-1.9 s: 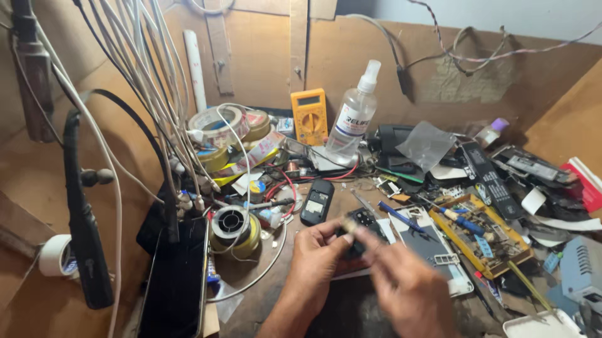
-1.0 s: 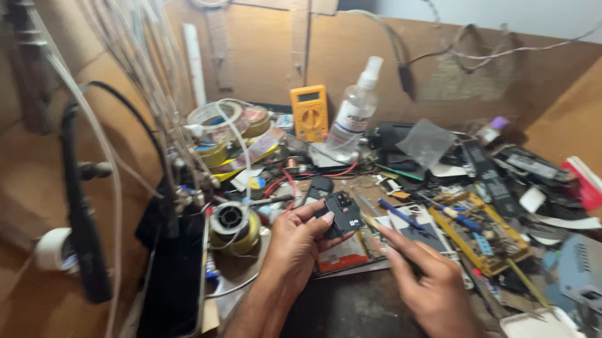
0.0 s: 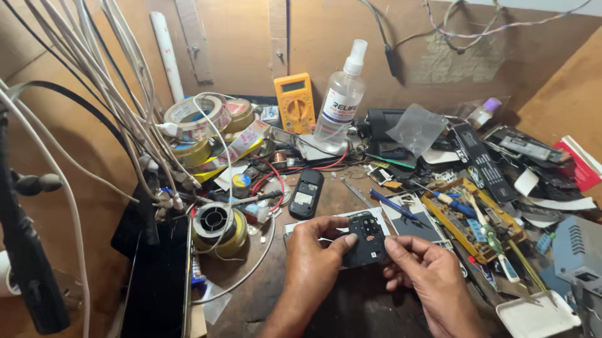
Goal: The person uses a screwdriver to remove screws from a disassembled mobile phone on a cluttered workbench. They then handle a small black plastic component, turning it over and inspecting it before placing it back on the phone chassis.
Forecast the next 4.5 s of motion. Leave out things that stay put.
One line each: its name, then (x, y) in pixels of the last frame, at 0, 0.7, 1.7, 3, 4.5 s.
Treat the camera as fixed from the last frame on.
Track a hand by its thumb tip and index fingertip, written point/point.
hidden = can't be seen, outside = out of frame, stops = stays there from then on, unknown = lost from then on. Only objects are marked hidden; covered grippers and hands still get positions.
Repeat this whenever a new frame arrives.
left hand: (352, 237)/(345, 222) (355, 244)/(335, 212) (357, 269)/(337, 214) (356, 269)/(337, 213) (344, 221)/(357, 230)
right hand: (391, 245)/(380, 246) (396, 237)/(392, 234) (393, 232)/(393, 235) (393, 234)/(393, 234) (390, 247)/(377, 219)

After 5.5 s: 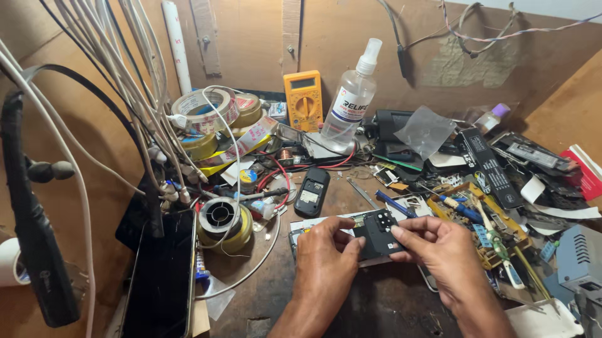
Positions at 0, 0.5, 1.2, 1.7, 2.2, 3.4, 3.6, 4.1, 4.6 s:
black plastic camera cover plate: (376, 234) (374, 233) (371, 234) (365, 234) (359, 239) (366, 226) (364, 221) (370, 228) (370, 232)
opened smartphone chassis with battery: (344, 240) (344, 240) (344, 240) (342, 242) (342, 243) (341, 238) (341, 236) (350, 251) (350, 263)
left hand: (360, 238)/(352, 227) (352, 231)/(349, 222) (349, 230)/(345, 219) (358, 262)/(345, 210) (353, 269)/(342, 213) (356, 262)/(333, 200) (354, 256)/(325, 196) (363, 260)/(329, 211) (359, 207)/(363, 208)
right hand: (398, 231)/(397, 227) (388, 223)/(392, 222) (386, 226)/(389, 227) (378, 239)/(377, 212) (363, 261)/(365, 223) (411, 240)/(411, 228) (403, 235)/(398, 227) (380, 232)/(372, 228) (380, 232)/(368, 227)

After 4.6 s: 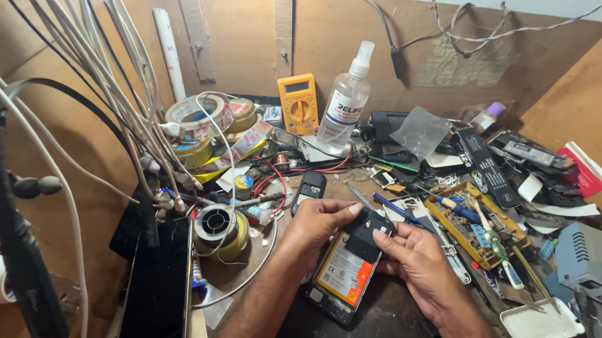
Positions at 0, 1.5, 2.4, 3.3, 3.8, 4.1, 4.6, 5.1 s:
left hand: (357, 209)/(362, 210) (350, 221)/(357, 218) (355, 224)/(360, 219) (353, 223)/(358, 218) (353, 223)/(359, 219) (353, 224)/(358, 222) (351, 222)/(355, 217) (352, 224)/(352, 217)
right hand: (379, 233)/(367, 229) (381, 218)/(377, 229) (361, 214)/(361, 217) (376, 213)/(368, 221) (365, 211)/(364, 221) (361, 215)/(362, 219) (382, 225)/(374, 222) (378, 220)/(373, 222)

